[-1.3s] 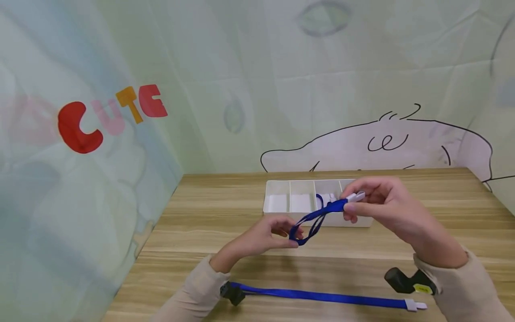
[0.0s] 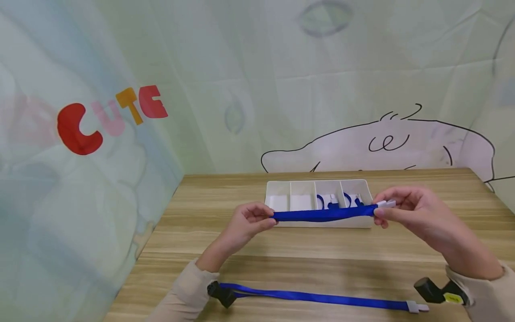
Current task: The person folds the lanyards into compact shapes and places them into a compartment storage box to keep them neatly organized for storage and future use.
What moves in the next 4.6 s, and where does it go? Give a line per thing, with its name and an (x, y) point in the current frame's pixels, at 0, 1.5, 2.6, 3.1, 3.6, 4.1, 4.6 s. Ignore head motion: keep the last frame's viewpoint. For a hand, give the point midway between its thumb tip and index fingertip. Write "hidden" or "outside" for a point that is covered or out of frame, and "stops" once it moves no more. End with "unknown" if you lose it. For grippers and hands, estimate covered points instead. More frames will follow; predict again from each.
blue lanyard with white clip: (328, 215) (320, 211) stops
left hand: (267, 218) (258, 204) (256, 205) (262, 204) (271, 204) (281, 205) (292, 206)
right hand: (364, 207) (353, 211) (346, 210) (341, 209) (334, 209) (325, 208) (316, 208)

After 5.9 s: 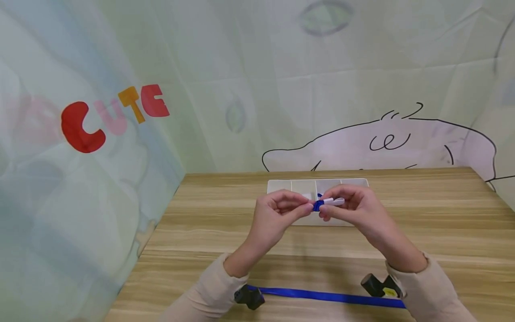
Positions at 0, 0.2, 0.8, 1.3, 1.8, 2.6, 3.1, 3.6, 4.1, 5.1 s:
left hand: (299, 204) (300, 205) (299, 206) (293, 198) (293, 196) (292, 201) stops
right hand: (311, 205) (310, 206) (308, 207) (312, 206) (316, 205) (323, 202) (324, 202) (325, 202) (325, 200) (326, 197)

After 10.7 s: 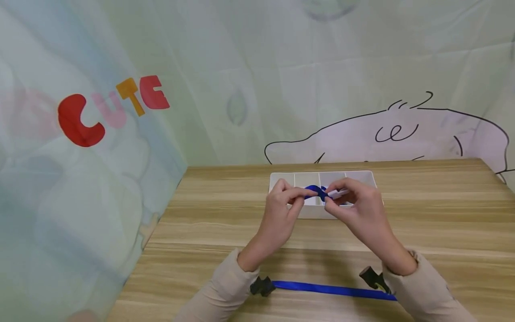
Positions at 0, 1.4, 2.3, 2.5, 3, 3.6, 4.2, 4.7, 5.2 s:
left hand: (299, 194) (304, 190) (303, 190) (303, 190) (303, 189) (304, 189) (292, 182) (271, 177) (262, 175)
right hand: (316, 196) (311, 193) (307, 196) (308, 197) (307, 195) (311, 195) (314, 188) (317, 187) (315, 182)

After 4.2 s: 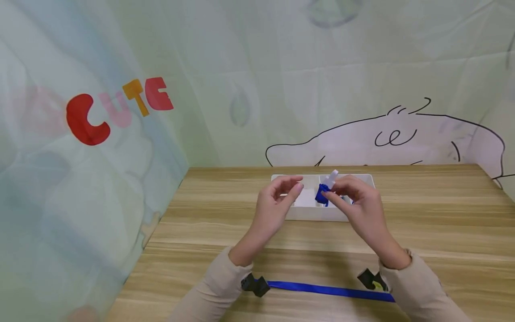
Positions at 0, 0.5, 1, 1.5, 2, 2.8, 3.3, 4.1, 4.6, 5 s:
blue lanyard with white clip: (323, 192) (325, 190) (324, 185) (320, 182) (314, 183) (309, 187) (307, 193) (303, 199) stops
left hand: (293, 182) (273, 178) (263, 176) (262, 183) stops
right hand: (315, 189) (317, 188) (315, 183) (312, 179) (305, 180) (300, 185) (296, 190) (294, 196) (296, 188) (295, 190)

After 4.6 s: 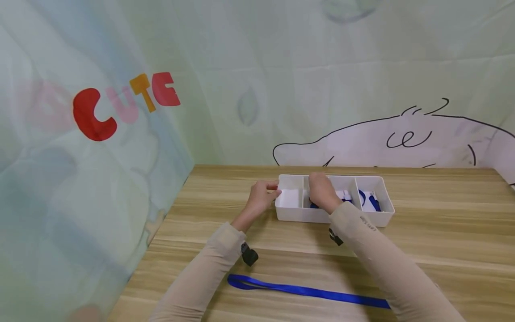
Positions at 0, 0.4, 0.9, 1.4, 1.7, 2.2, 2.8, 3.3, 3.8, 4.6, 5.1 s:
left hand: (270, 185) (270, 186) (270, 185) (270, 185) (270, 184) (269, 185) (270, 207) (266, 236) (268, 268) (255, 284) (247, 282)
right hand: (304, 189) (303, 191) (298, 196) (300, 196) (301, 191) (309, 189) (326, 208) (349, 235) (377, 265) (397, 298) (405, 302)

